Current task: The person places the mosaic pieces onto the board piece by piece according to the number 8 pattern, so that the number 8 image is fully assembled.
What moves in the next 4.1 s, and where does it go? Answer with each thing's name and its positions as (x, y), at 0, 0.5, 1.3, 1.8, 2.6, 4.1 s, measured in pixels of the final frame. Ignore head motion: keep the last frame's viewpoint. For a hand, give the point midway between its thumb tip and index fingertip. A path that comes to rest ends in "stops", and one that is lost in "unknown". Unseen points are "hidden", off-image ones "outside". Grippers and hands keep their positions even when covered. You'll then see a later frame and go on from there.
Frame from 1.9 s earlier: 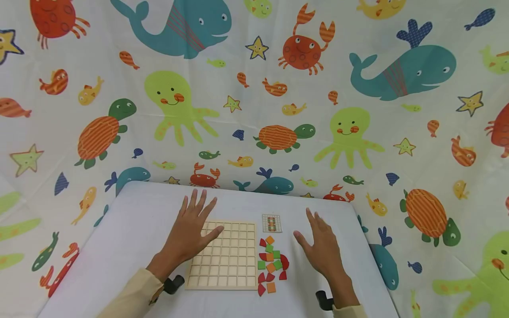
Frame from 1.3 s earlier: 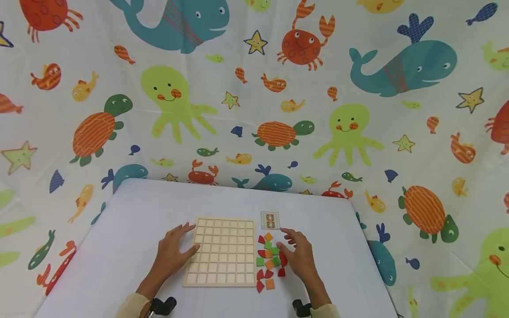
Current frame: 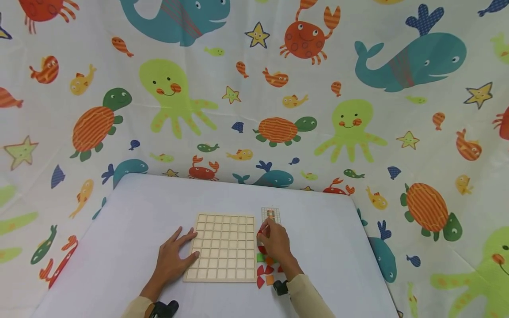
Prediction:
red quarter-circle tile: (260, 232) (248, 230) (228, 228) (221, 225) (216, 227) (219, 232)
right hand: (254, 234) (244, 229) (224, 227) (218, 224) (212, 225) (266, 229)

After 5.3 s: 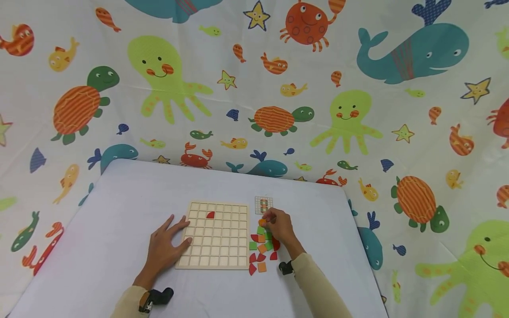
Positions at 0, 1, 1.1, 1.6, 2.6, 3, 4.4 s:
orange square tile: (262, 223) (225, 215) (224, 215) (218, 215) stops
red quarter-circle tile: (274, 240) (274, 240) (274, 240) (274, 240) (274, 240) (274, 240) (266, 224)
right hand: (258, 222) (223, 214) (221, 214) (215, 216) (261, 217) (269, 233) (263, 224)

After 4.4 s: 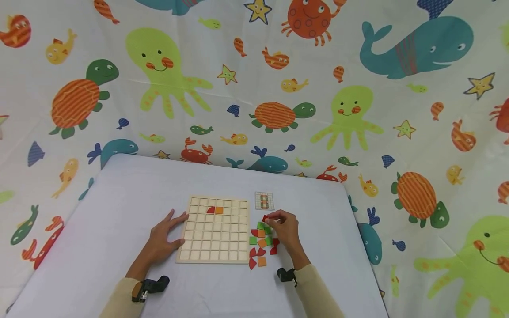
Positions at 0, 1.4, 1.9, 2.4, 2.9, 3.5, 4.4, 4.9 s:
red quarter-circle tile: (266, 219) (226, 210) stops
green square tile: (268, 231) (268, 231) (268, 231) (268, 231) (268, 231) (268, 230) (245, 219) (223, 218)
right hand: (262, 219) (221, 210) (226, 208) (251, 209) (267, 220) (264, 230) (242, 218) (219, 216)

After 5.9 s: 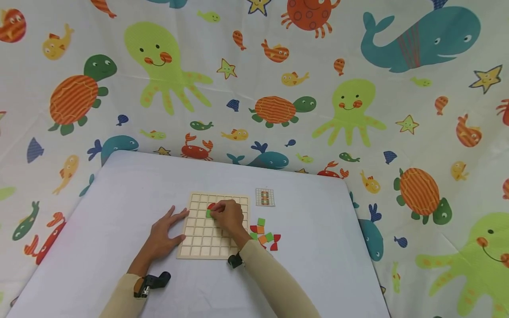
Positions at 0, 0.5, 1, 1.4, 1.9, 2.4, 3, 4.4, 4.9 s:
green square tile: (261, 222) (261, 222) (261, 221) (261, 221) (258, 221) (243, 215) (225, 216) stops
right hand: (206, 213) (216, 210) (249, 216) (255, 221) (254, 219) (241, 214) (223, 215) (248, 220) (246, 231)

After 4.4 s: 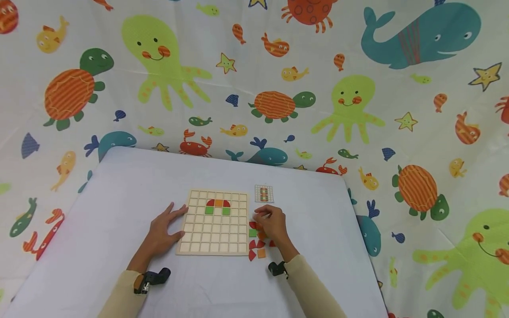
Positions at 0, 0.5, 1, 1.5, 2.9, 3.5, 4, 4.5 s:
red quarter-circle tile: (253, 224) (253, 224) (250, 219) (229, 216) (208, 218) stops
right hand: (249, 214) (248, 225) (246, 219) (225, 217) (205, 216) (237, 211) (248, 226) (251, 231)

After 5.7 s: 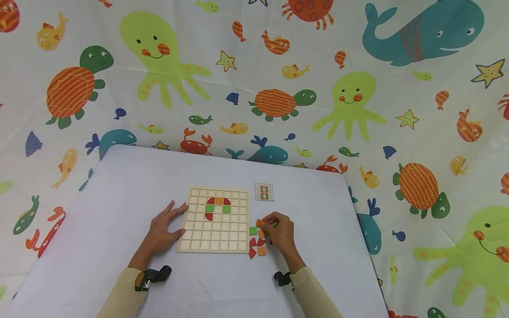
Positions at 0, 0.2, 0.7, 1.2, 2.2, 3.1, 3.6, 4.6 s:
orange square tile: (260, 223) (257, 219) (226, 219) (217, 217) stops
red quarter-circle tile: (277, 231) (277, 231) (277, 231) (277, 231) (277, 231) (278, 232) (276, 230) (237, 219)
right hand: (257, 223) (254, 219) (225, 218) (215, 216) (239, 213) (272, 231) (273, 229) (233, 219)

